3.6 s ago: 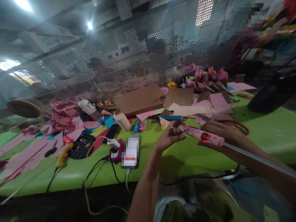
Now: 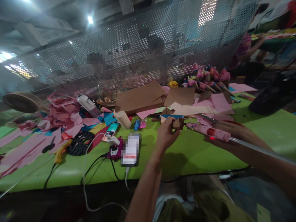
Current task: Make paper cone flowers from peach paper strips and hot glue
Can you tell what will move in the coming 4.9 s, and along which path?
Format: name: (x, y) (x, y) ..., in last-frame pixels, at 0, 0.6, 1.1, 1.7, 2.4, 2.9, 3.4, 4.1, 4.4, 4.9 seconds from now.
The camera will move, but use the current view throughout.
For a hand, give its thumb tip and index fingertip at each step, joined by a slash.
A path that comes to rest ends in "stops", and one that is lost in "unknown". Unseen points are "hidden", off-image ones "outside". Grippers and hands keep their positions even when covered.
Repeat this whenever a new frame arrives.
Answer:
pink hot glue gun: (210, 132) (210, 132) (210, 131) (211, 130) (283, 105) hidden hidden (254, 116) hidden hidden
brown paper cone: (178, 125) (177, 124) (177, 124) (177, 124) (169, 118) (162, 116) (156, 116) (154, 119) (161, 120) (159, 120)
folded peach paper strip: (163, 120) (163, 120) (163, 120) (163, 120) (163, 120) (163, 120) (163, 120) (170, 111) (176, 109) (179, 99)
left hand: (178, 131)/(177, 125) (175, 128)/(175, 124) (174, 127)/(175, 124) (175, 128)/(176, 124) (178, 122)/(174, 119) (170, 121)/(167, 116) (162, 119)/(160, 116) (162, 119)/(160, 119) (174, 121)/(168, 122) (172, 118)/(164, 118)
right hand: (206, 137)/(210, 140) (206, 138)/(210, 141) (205, 137)/(208, 139) (204, 136)/(208, 137) (261, 110)/(267, 118) unknown

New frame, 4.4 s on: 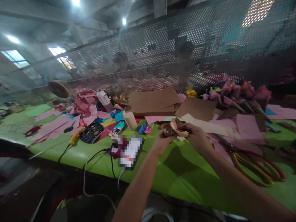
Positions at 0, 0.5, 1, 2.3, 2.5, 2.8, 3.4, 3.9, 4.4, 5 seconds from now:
brown paper cone: (166, 129) (165, 130) (168, 130) (174, 133) (174, 134) (174, 134) (176, 136) stops
folded peach paper strip: (179, 128) (173, 125) (181, 124) (180, 126) (180, 126) (180, 127) (179, 128) (179, 128) (176, 127) (175, 127)
left hand: (181, 135)/(175, 134) (179, 131)/(171, 129) (179, 137)/(171, 128) (182, 139)/(174, 131) (181, 139)/(175, 133) (181, 139)/(177, 135) (184, 143)/(182, 136) (184, 142)/(180, 133) (175, 131)/(178, 133) (173, 129)/(178, 134)
right hand: (179, 133)/(175, 130) (181, 126)/(178, 125) (182, 126)/(183, 127) (179, 129)/(180, 133) (179, 130)/(179, 132) (180, 131)/(177, 131) (180, 132)/(178, 135) (179, 133)/(177, 134) (180, 138)/(175, 137) (183, 132)/(178, 133)

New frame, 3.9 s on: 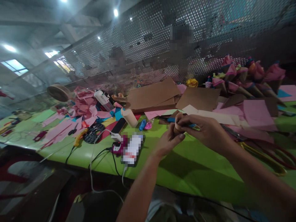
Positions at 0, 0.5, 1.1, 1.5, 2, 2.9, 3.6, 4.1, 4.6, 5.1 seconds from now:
folded peach paper strip: (179, 121) (175, 121) (174, 121) (175, 121) (176, 121) (176, 121) (177, 123) (176, 124) (177, 125) (180, 127)
left hand: (185, 136)/(181, 126) (174, 125)/(179, 126) (172, 123)/(179, 128) (174, 124)/(180, 127) (174, 124)/(179, 129) (174, 124)/(181, 128) (174, 124)/(180, 132) (171, 125)/(179, 129) (172, 126)/(179, 132) (175, 128)/(182, 128)
right hand: (179, 127)/(177, 128) (180, 132)/(175, 132) (183, 126)/(178, 127) (180, 130)/(175, 133) (180, 130)/(175, 133) (183, 128)/(177, 130) (184, 126)/(181, 130) (184, 127)/(181, 131) (187, 128)/(183, 132) (188, 128)/(182, 133)

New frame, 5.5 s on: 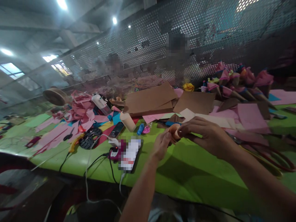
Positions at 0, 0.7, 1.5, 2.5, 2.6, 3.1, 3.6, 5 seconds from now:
brown paper cone: (173, 140) (169, 142) (169, 144) (169, 146) (170, 146) (169, 143) (173, 137) (172, 137)
left hand: (170, 131)/(180, 134) (167, 131)/(174, 141) (166, 129)/(175, 134) (167, 128)/(177, 136) (167, 128)/(177, 136) (168, 126)/(176, 132) (172, 129)/(174, 140) (169, 125)/(172, 134)
right hand: (185, 133)/(181, 138) (182, 135)/(180, 140) (183, 136)/(179, 142) (181, 139)/(179, 142) (181, 140)/(179, 143) (181, 138)/(179, 139) (177, 135)/(175, 137) (180, 134)/(177, 137)

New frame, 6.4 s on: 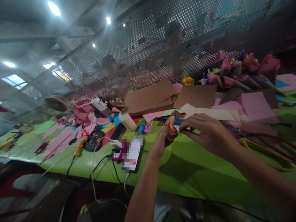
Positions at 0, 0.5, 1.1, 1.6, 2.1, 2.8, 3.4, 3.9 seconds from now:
left hand: (167, 124)/(173, 129) (166, 125)/(169, 136) (166, 125)/(169, 135) (168, 125)/(171, 137) (171, 125)/(176, 134) (171, 125)/(173, 137) (168, 122)/(176, 131) (168, 123)/(174, 132)
right hand: (182, 128)/(180, 132) (178, 130)/(174, 133) (179, 130)/(177, 135) (179, 131)/(176, 134) (180, 129)/(177, 132) (181, 130)/(176, 135) (181, 133)/(175, 138) (180, 136)/(178, 141)

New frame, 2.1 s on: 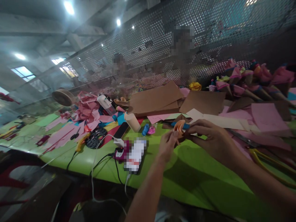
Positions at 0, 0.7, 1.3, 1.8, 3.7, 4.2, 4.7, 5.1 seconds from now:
brown paper cone: (179, 138) (179, 139) (176, 144) (177, 145) hidden (177, 146) (176, 140) (180, 134)
folded peach paper strip: (179, 128) (181, 128) (179, 132) (181, 134) (183, 135) (183, 134) (180, 128) (182, 125)
right hand: (188, 133)/(184, 136) (189, 135)/(183, 139) (189, 137)/(182, 142) (188, 140)/(185, 145) (186, 142)/(181, 146) (185, 141)/(181, 146) (188, 135)/(186, 134) (183, 135)/(181, 140)

